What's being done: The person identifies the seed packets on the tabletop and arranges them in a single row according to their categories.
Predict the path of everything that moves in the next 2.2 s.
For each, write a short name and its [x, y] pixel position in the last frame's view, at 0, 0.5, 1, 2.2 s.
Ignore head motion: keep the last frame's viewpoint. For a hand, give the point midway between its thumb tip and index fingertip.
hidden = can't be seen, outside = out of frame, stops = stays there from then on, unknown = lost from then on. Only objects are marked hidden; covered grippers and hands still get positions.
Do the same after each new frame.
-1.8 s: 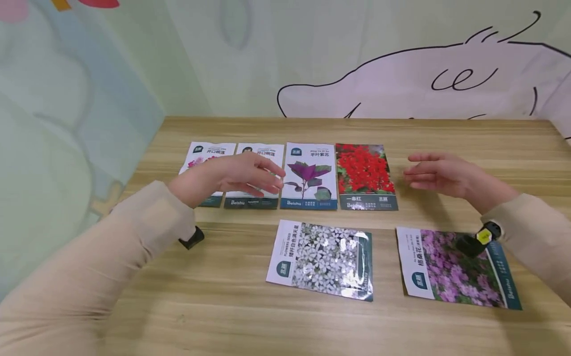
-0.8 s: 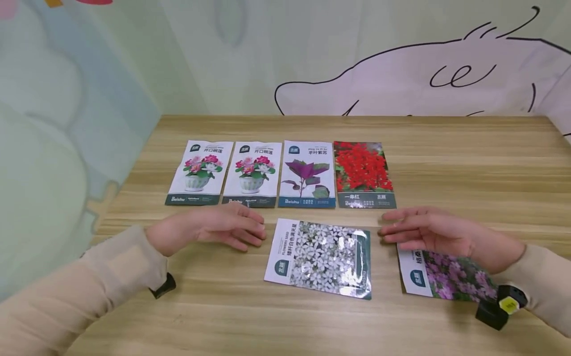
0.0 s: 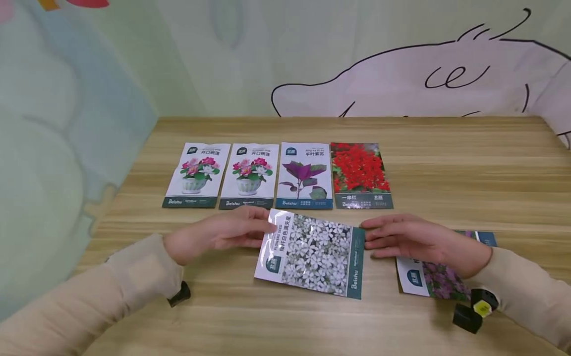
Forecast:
left hand: [267, 227] [276, 208] [286, 196] unknown
right hand: [354, 228] [351, 228] [336, 241] unknown

